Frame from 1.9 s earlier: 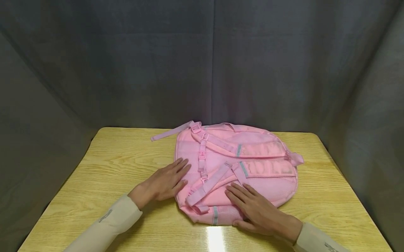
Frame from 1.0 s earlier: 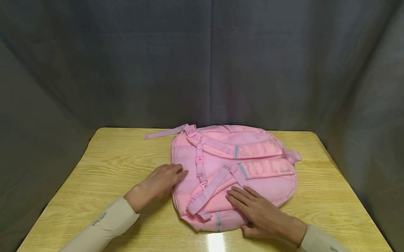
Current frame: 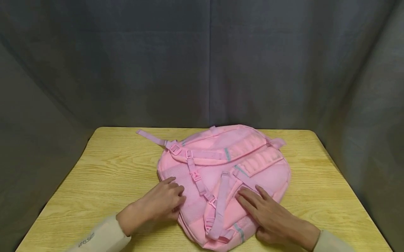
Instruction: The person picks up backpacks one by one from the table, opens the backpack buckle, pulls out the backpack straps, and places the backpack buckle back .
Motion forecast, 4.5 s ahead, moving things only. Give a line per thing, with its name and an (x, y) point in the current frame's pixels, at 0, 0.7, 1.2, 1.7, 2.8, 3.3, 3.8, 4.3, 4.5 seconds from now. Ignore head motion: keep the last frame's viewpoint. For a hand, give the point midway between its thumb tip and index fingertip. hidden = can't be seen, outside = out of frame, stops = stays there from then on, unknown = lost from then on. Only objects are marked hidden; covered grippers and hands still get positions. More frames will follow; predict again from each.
pink backpack: (224, 183) (217, 187) (210, 188) stops
left hand: (180, 201) (188, 225) (198, 236) (203, 245) (219, 249) (219, 248) (212, 227) (204, 180) (205, 190)
right hand: (246, 205) (251, 202) (249, 193) (250, 191) (249, 183) (250, 183) (255, 182) (229, 178) (221, 190)

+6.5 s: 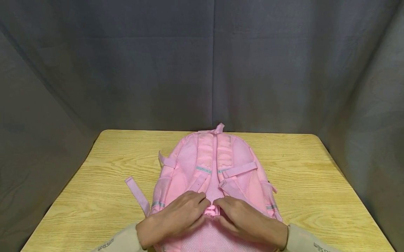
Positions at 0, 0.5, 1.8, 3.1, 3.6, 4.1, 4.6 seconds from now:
left hand: (208, 205) (210, 203) (211, 202) (211, 203) (212, 211) (213, 210) (211, 191)
right hand: (213, 206) (213, 204) (213, 203) (221, 194) (220, 195) (219, 197) (215, 202)

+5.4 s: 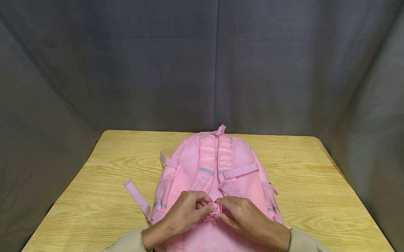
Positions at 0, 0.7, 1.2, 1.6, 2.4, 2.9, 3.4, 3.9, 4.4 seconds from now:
right hand: (215, 204) (219, 203) (225, 206) (223, 207) (222, 209) (221, 209) (221, 209) (222, 209) (223, 212)

